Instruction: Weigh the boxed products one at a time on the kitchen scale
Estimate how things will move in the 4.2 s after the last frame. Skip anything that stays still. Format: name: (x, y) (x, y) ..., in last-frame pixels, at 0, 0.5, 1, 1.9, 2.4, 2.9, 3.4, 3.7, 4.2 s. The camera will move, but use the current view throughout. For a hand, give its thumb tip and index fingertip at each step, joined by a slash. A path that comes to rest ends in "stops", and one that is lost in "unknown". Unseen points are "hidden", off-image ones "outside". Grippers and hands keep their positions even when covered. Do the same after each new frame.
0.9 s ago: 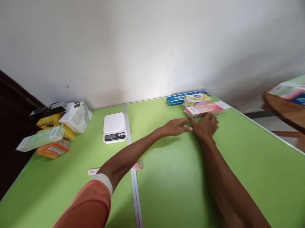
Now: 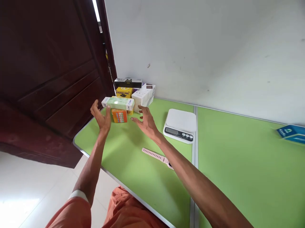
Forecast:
long pale green and white box: (118, 103) (118, 104) (176, 109) (185, 116) stops
left hand: (110, 105)/(100, 100) (111, 105)/(105, 99) (161, 113)/(154, 102) (161, 108)/(161, 106) (161, 108)/(162, 108) (162, 109)/(163, 109) (162, 109)/(163, 110) (161, 109)/(162, 109) (170, 115)/(164, 106)
right hand: (130, 117)/(134, 107) (123, 106)/(129, 98) (188, 117)/(195, 104) (214, 122)/(199, 118) (214, 122)/(197, 119) (214, 122)/(197, 119) (216, 123)/(197, 120) (216, 123)/(197, 120) (208, 122)/(202, 114)

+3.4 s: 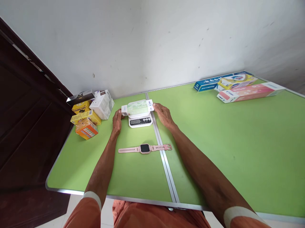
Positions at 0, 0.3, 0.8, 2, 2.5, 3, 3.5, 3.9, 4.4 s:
long pale green and white box: (137, 108) (137, 108) (137, 108) (266, 83) (258, 85) (254, 87) stops
orange box: (87, 129) (87, 129) (87, 129) (87, 129) (87, 129) (87, 129) (87, 129) (89, 130) (92, 133)
left hand: (119, 110)/(124, 109) (119, 110)/(123, 109) (127, 112)/(123, 106) (245, 92)/(230, 86) (237, 96)/(228, 87) (221, 114)/(207, 105) (92, 126)/(86, 122) (90, 132)/(81, 130) (94, 140)/(88, 135)
right hand: (154, 104)/(147, 106) (154, 104)/(148, 106) (151, 105)/(149, 100) outside/(293, 83) (294, 75)/(280, 82) (215, 100)/(218, 97) (108, 126)/(108, 122) (90, 135)/(91, 125) (98, 139)/(95, 127)

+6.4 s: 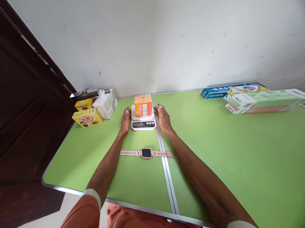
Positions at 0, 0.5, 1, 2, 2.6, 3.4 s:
orange box: (143, 105) (143, 105) (143, 105) (143, 105) (142, 102) (246, 113)
left hand: (125, 108)/(128, 106) (125, 108)/(129, 106) (125, 108)/(130, 107) (130, 109)/(129, 106) (144, 112)/(138, 103) (232, 126)/(224, 110)
right hand: (160, 106)/(154, 104) (160, 105)/(152, 108) (161, 106)/(152, 109) (159, 105)/(152, 108) (140, 110)/(142, 98) (243, 119)/(242, 104)

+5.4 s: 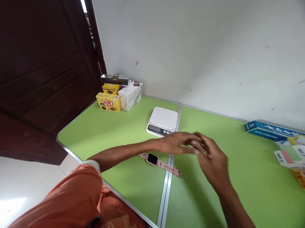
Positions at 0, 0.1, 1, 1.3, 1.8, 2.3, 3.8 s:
yellow snack box with red logo: (109, 102) (109, 102) (109, 106) (114, 110) (170, 108) (169, 108) (167, 108)
left hand: (202, 154)/(205, 144) (171, 135)/(174, 128) (106, 111)/(107, 105) (111, 117)/(112, 108) (163, 113)/(158, 104) (149, 102)/(154, 104) (150, 105)/(154, 108)
right hand: (192, 143)/(192, 132) (168, 129)/(168, 121) (113, 111)/(117, 103) (121, 113)/(124, 109) (177, 113)/(182, 108) (188, 118)/(177, 113) (189, 119)/(174, 117)

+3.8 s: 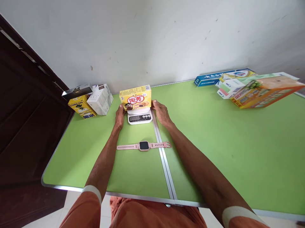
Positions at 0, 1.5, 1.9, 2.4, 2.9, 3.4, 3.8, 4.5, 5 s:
yellow snack box with red logo: (136, 98) (136, 98) (135, 97) (152, 87) (281, 97) (299, 95) (297, 97) (274, 101) (274, 101)
left hand: (121, 103)/(127, 104) (122, 102)/(127, 104) (132, 106)/(127, 102) (145, 98)/(138, 94) (237, 114)/(229, 103) (255, 114)/(243, 106) (250, 115)/(241, 107) (147, 124)/(145, 121) (85, 114)/(84, 115)
right hand: (154, 100)/(145, 103) (154, 100)/(145, 105) (144, 103)/(145, 96) (164, 92)/(162, 89) (288, 111)/(281, 105) (301, 107)/(296, 104) (295, 110)/(296, 106) (149, 118)/(149, 118) (105, 112)/(108, 105)

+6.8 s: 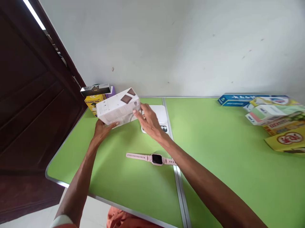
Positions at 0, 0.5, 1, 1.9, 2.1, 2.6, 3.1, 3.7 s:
white box with brown squares: (119, 108) (157, 104) stops
left hand: (120, 122)/(113, 114) (150, 113)/(143, 104) (135, 111)/(138, 105) (133, 110)/(139, 107) stops
right hand: (134, 110)/(131, 106) (171, 108)/(166, 105) (180, 112)/(168, 107) (183, 113)/(166, 110) stops

